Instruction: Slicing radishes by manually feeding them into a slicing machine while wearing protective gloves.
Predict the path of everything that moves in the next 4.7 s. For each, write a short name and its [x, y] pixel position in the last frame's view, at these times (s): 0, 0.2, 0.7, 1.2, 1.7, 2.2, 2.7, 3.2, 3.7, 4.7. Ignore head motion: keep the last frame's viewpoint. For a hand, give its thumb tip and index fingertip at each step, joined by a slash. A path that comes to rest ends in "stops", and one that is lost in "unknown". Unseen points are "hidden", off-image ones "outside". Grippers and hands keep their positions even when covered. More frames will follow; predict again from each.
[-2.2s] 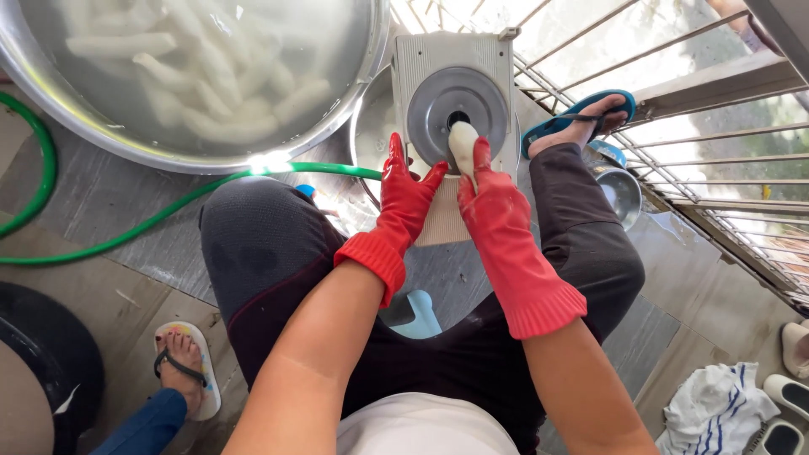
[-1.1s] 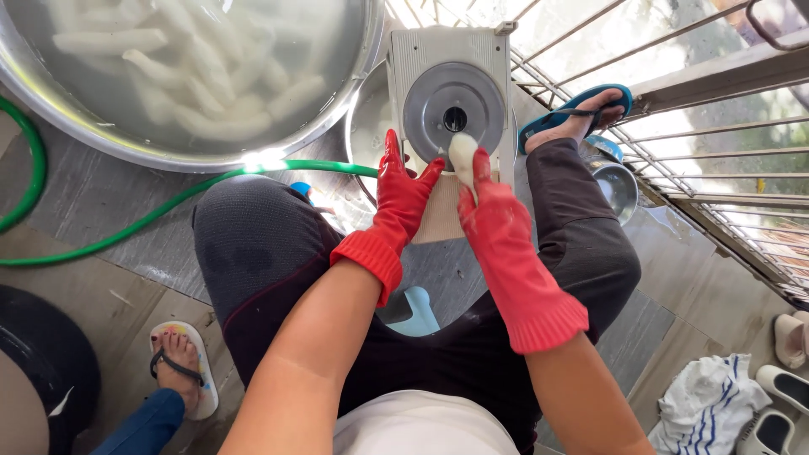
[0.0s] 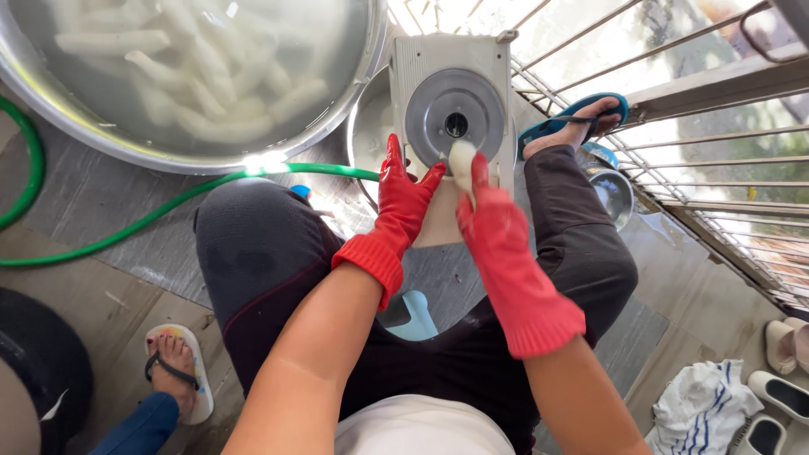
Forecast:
peeled white radish: [463, 166] [465, 195] [465, 199] [465, 203] [466, 158] [464, 193] [469, 187] [467, 197] [467, 174] [465, 182]
right hand: [464, 194]/[479, 161] [467, 222]/[479, 187] [466, 227]/[479, 189] [466, 224]/[479, 189] [468, 186]/[482, 155] [470, 219]/[490, 195] [470, 221]/[489, 187] [472, 230]/[503, 200] [465, 197]/[482, 175] [464, 204]/[480, 182]

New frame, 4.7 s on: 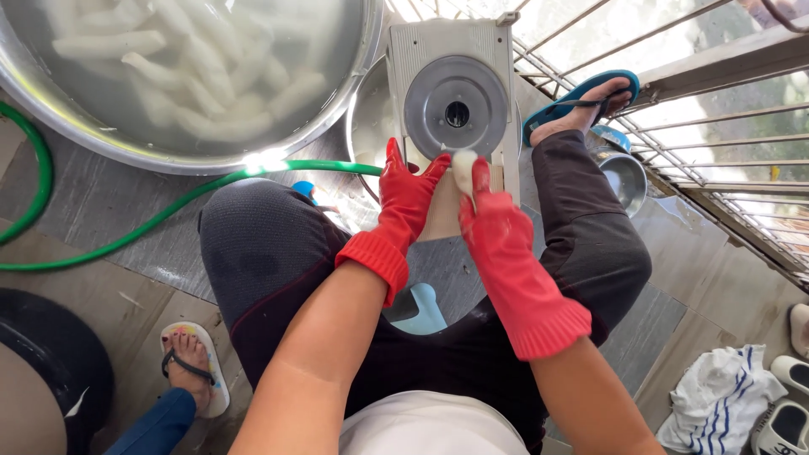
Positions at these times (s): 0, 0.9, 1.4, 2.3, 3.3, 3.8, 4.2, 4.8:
peeled white radish: [464, 173] [469, 191] [469, 190] [464, 164] [465, 169] [465, 174] [461, 147] [466, 146]
right hand: [464, 196]/[480, 172] [474, 214]/[484, 178] [473, 213]/[484, 175] [463, 184]/[478, 152] [465, 186]/[478, 149] [465, 191]/[477, 158] [460, 167]/[476, 137] [469, 168]/[484, 134]

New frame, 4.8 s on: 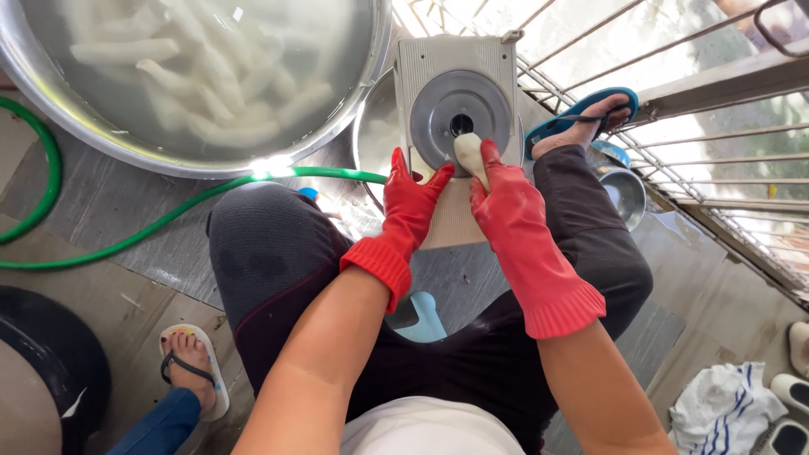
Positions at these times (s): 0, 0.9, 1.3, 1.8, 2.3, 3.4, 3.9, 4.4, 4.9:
peeled white radish: [469, 155] [469, 139] [466, 175] [461, 144] [473, 134] [469, 163] [470, 199] [469, 194] [474, 202]
right hand: [472, 177]/[486, 144] [467, 164]/[486, 139] [466, 193]/[482, 168] [465, 166]/[482, 134] [470, 157]/[487, 156] [463, 176]/[483, 176] [468, 214]/[485, 211] [465, 207]/[486, 199] [470, 222]/[492, 211]

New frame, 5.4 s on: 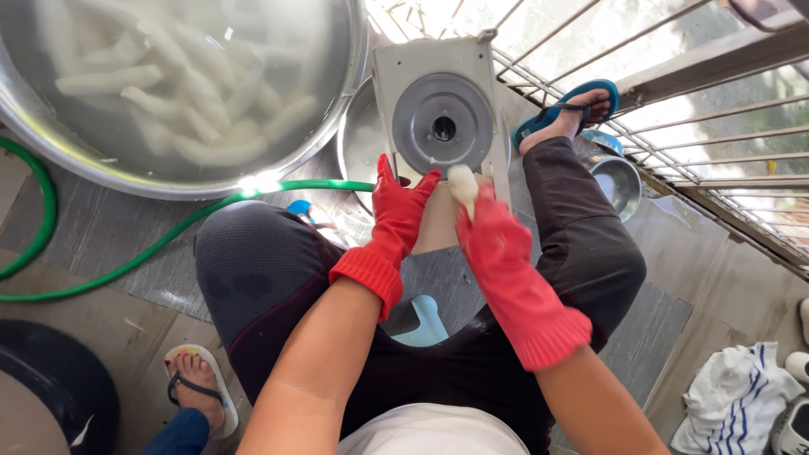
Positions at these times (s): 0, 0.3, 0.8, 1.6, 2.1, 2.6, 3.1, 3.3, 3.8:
peeled white radish: [463, 186] [459, 147] [460, 173] [458, 171] [456, 174] [461, 189] [459, 203] [451, 148] [453, 150]
right hand: [462, 203]/[482, 190] [458, 172]/[480, 159] [461, 194]/[481, 179] [457, 187]/[479, 163] [460, 204]/[467, 175] [459, 204]/[468, 180] [466, 237]/[470, 202] [454, 184]/[462, 159] [456, 192]/[460, 157]

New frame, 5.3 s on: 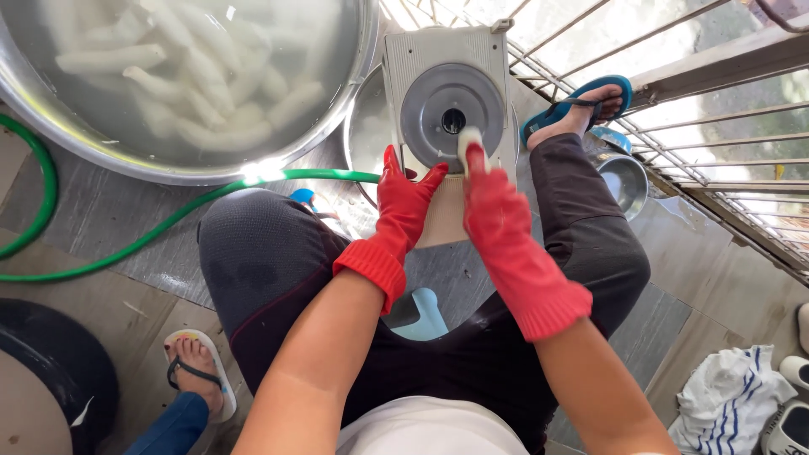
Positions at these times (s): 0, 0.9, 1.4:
peeled white radish: [469, 145] [468, 179] [465, 171]
right hand: [468, 188]/[476, 155] [477, 219]/[474, 174] [475, 218]/[473, 167]

